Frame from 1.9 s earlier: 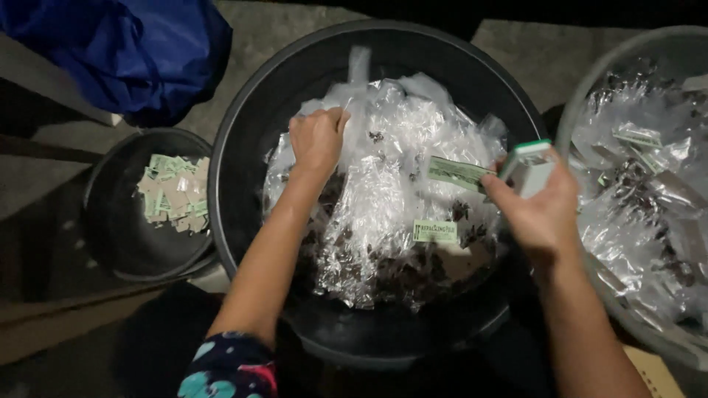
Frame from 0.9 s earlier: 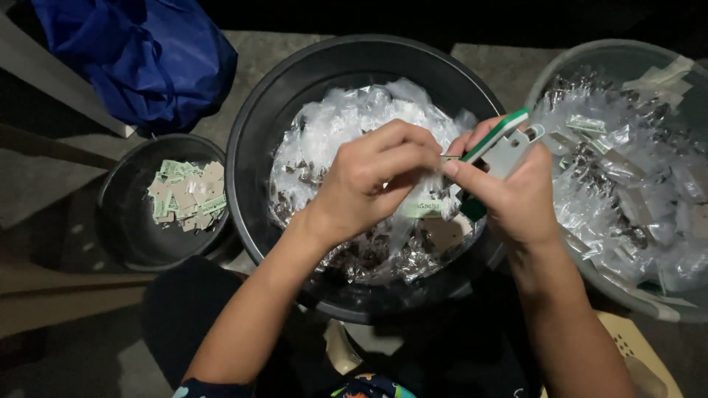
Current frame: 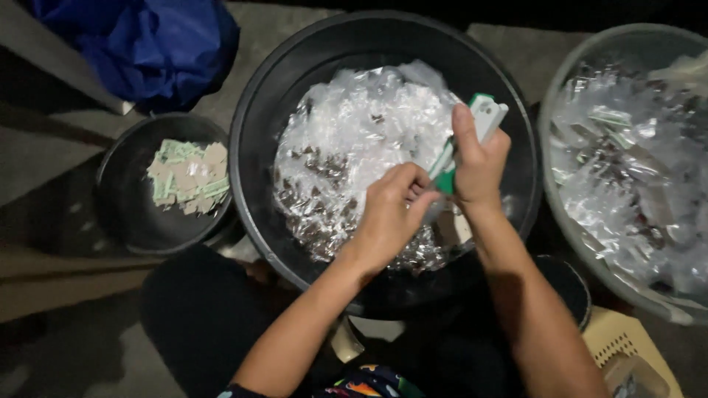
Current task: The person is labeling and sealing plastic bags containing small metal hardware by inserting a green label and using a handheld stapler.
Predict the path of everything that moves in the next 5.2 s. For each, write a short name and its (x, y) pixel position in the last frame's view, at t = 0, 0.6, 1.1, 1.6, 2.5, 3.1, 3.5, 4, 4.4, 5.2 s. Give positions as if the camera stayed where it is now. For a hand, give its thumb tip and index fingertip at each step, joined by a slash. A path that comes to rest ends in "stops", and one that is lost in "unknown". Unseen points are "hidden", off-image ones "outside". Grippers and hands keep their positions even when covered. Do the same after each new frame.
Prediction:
green and white stapler: (470, 135) (540, 130) (518, 133) (492, 111) (559, 129) (506, 127) (535, 127) (539, 131) (504, 133) (529, 125)
green printed label card: (434, 182) (475, 133) (462, 136) (435, 114) (438, 147) (440, 169) (479, 125) (469, 131) (437, 135) (451, 128)
clear plastic bags of hardware: (426, 221) (457, 149) (456, 160) (420, 146) (418, 187) (436, 199) (451, 151) (450, 156) (430, 160) (434, 142)
left hand: (441, 197)/(428, 187) (352, 78)/(353, 79) (343, 103)/(329, 119) (428, 157)/(400, 125) (420, 160)/(414, 142) (430, 180)/(428, 169) (362, 88)/(370, 84) (321, 122)/(314, 124) (340, 95)/(327, 95) (415, 132)/(417, 55)
right hand: (460, 112)/(458, 136) (489, 137)/(508, 129) (477, 138)/(504, 121) (453, 119)/(477, 100) (512, 113)/(539, 101) (471, 121)/(485, 134) (490, 135)/(521, 129) (492, 137)/(513, 126) (461, 142)/(478, 133) (474, 125)/(497, 112)

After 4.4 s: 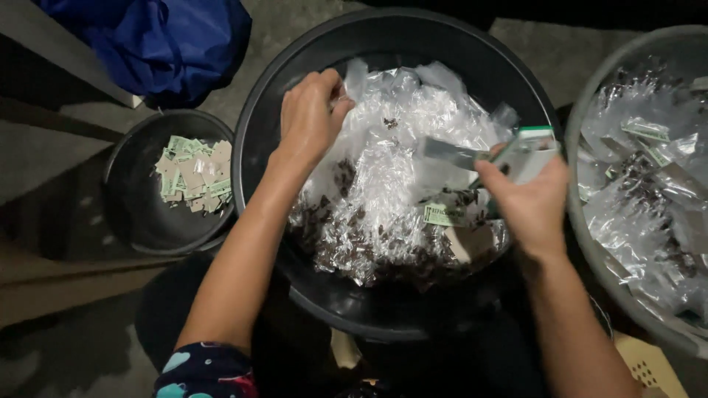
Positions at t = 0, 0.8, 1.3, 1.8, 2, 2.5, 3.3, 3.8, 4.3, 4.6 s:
green and white stapler: (528, 156) (560, 160) (559, 190) (571, 199) (560, 194) (538, 188) (515, 139) (557, 140) (489, 142) (529, 159)
green printed label card: (452, 154) (468, 156) (472, 182) (447, 193) (466, 187) (462, 179) (443, 181) (433, 176) (439, 197) (435, 173)
clear plastic bags of hardware: (442, 180) (448, 171) (453, 221) (437, 241) (439, 241) (431, 237) (430, 222) (423, 212) (442, 230) (423, 212)
left hand: (350, 103)/(335, 103) (428, 163)/(434, 82) (477, 166)/(458, 155) (472, 216)/(478, 159) (476, 202)/(483, 188) (447, 199)/(464, 186) (434, 197)/(422, 188) (423, 197)/(408, 188) (445, 206)/(433, 200) (423, 186)/(402, 172)
right hand: (478, 163)/(498, 153) (496, 155)/(523, 144) (485, 192)/(522, 176) (489, 202)/(528, 183) (484, 203)/(523, 182) (470, 191)/(505, 178) (494, 110)/(495, 145) (551, 109)/(527, 133) (470, 114)/(471, 143) (476, 159)/(497, 159)

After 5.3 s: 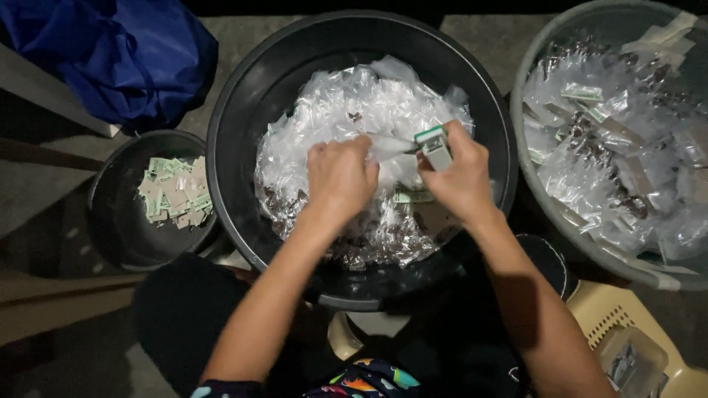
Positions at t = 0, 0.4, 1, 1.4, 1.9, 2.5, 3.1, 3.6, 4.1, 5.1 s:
green and white stapler: (435, 148) (446, 161) (454, 136) (640, 83) outside outside (593, 189) (636, 177) (595, 160) (472, 106)
green printed label card: (393, 145) (400, 162) (410, 165) (564, 102) hidden hidden hidden hidden hidden hidden
green printed label card: (413, 196) (413, 196) (413, 196) (413, 196) (413, 196) (413, 196) (413, 196) (413, 196) (413, 196) (433, 105)
clear plastic bags of hardware: (392, 174) (389, 78) (402, 200) (504, 167) hidden hidden hidden hidden hidden hidden
left hand: (373, 171)/(372, 157) (391, 161)/(316, 49) (425, 198)/(426, 182) (400, 242)/(400, 233) (378, 235)/(381, 224) (523, 128)/(516, 113) (613, 191)/(614, 154) (611, 152)/(620, 119) (364, 161)/(370, 150) (344, 120)/(345, 113)
right hand: (417, 160)/(429, 145) (418, 170)/(429, 156) (429, 162)/(444, 133) (597, 114)/(634, 85) outside outside (584, 195)/(597, 175) (618, 182)/(643, 163) unknown

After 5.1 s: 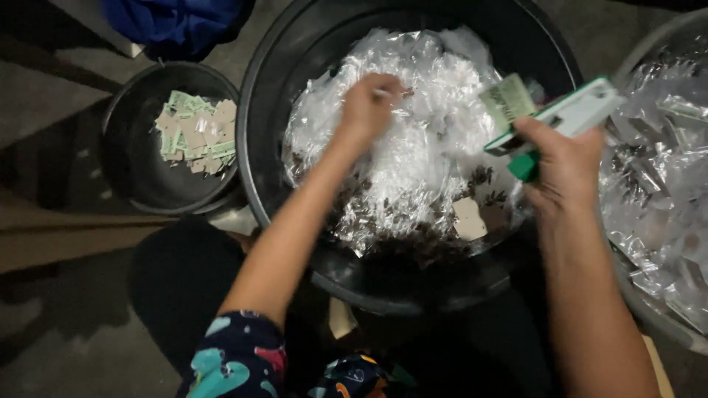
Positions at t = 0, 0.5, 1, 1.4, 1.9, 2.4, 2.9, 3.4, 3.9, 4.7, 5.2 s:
green and white stapler: (564, 119) (593, 113) (530, 103) (578, 152) (609, 143) (522, 127) (522, 133) (570, 133) (521, 138) (637, 142) (634, 146)
green printed label card: (508, 103) (507, 104) (439, 96) (458, 139) (452, 147) (456, 163) (461, 138) (497, 127) (451, 134) (518, 129) (462, 136)
clear plastic bags of hardware: hidden (345, 136) (438, 157) (456, 204) (459, 206) (453, 216) (433, 185) (470, 155) (444, 173) (491, 191) (444, 185)
left hand: (399, 97)/(402, 89) (350, 93)/(344, 100) (438, 181)/(416, 169) (487, 154)/(488, 157) (461, 170)/(453, 147) (466, 192)/(460, 182) (455, 151)/(449, 140) (328, 146)/(331, 138) (405, 98)/(391, 93) (484, 164)/(513, 163) (443, 155)/(436, 141)
right hand: (515, 119)/(558, 102) (532, 113)/(583, 104) (464, 118)/(501, 98) (491, 162)/(522, 146) (601, 124)/(607, 97) (521, 100)/(511, 128) (478, 147)/(495, 131) (520, 132)/(548, 124) (482, 140)/(509, 128) (539, 150)/(586, 136) (589, 105)/(614, 94)

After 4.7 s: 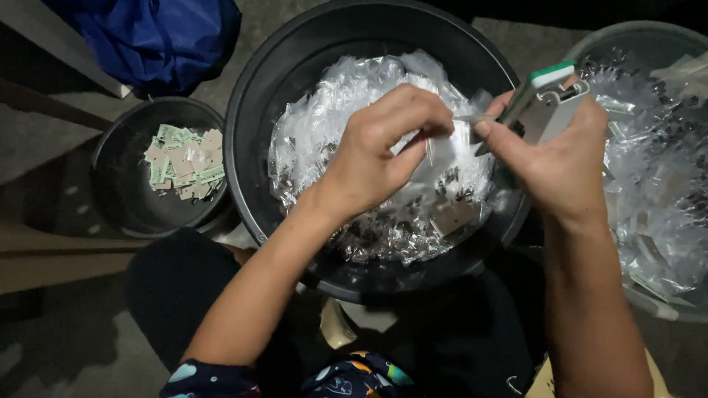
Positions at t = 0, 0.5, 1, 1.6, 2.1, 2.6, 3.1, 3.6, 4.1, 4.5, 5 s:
green and white stapler: (542, 107) (540, 111) (462, 118) (520, 120) (502, 129) (490, 109) (515, 118) (531, 93) (480, 87) (453, 103) (474, 140)
green printed label card: (465, 119) (420, 134) (413, 165) (460, 111) (438, 124) (412, 81) (456, 121) (424, 120) (418, 135) (412, 152) (418, 136)
clear plastic bags of hardware: (440, 160) (407, 167) (408, 190) (438, 139) (423, 152) (432, 104) (434, 160) (422, 163) (414, 173) (415, 186) (410, 170)
left hand: (430, 137)/(449, 130) (403, 143)/(394, 129) (407, 173)/(403, 164) (293, 136)/(296, 129) (378, 90)/(350, 82) (439, 139)/(415, 120) (435, 126)/(454, 124) (419, 134)/(419, 112) (416, 146)/(413, 137) (418, 161)/(409, 157) (407, 144)/(385, 125)
right hand: (474, 124)/(506, 108) (502, 83)/(519, 75) (431, 113)/(444, 123) (473, 127)/(500, 116) (455, 139)/(482, 124) (445, 115)/(472, 99) (452, 127)/(484, 109) (515, 62)/(511, 70) (461, 62)/(466, 95) (438, 79)/(446, 112) (433, 150)/(453, 142)

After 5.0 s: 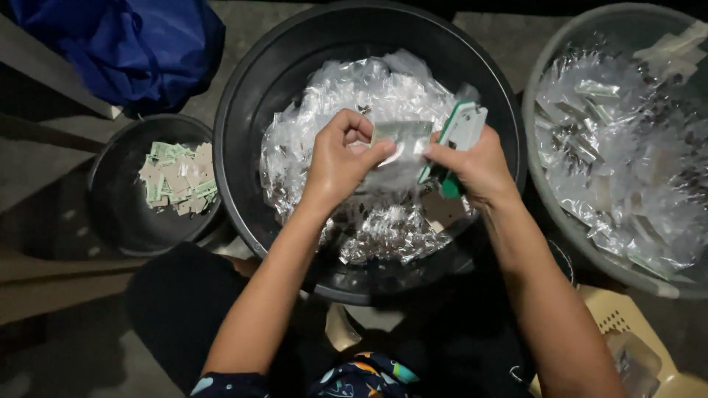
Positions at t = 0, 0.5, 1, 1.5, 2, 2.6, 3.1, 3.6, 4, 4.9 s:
green and white stapler: (457, 137) (428, 154) (443, 142) (458, 149) (544, 112) hidden hidden (465, 132) (474, 114) (418, 126)
green printed label card: (402, 137) (391, 142) (403, 152) (397, 157) (489, 126) hidden hidden hidden hidden hidden
green label card with brown back: (442, 210) (442, 210) (442, 210) (442, 210) (442, 210) (442, 210) (450, 217) (409, 146) (415, 116) hidden
clear plastic bags of hardware: (396, 171) (394, 175) (393, 184) (397, 195) (464, 177) hidden hidden hidden hidden hidden
clear plastic bag of hardware: hidden hidden hidden hidden hidden hidden hidden hidden (286, 158) (360, 98)
left hand: (391, 146)/(368, 129) (377, 156)/(369, 129) (387, 157)/(377, 109) (395, 168)/(399, 119) (434, 219)/(428, 198) (401, 213)/(406, 199) (448, 232)/(445, 208) (400, 174)/(399, 123) (294, 176)/(289, 165) (350, 126)/(342, 123)
right hand: (417, 150)/(437, 140) (407, 165)/(420, 147) (423, 159)/(434, 144) (425, 161)/(441, 149) (506, 137)/(539, 104) outside (664, 170)/(664, 183) (430, 152)/(444, 133) (436, 123)/(464, 102) (393, 129)/(409, 122)

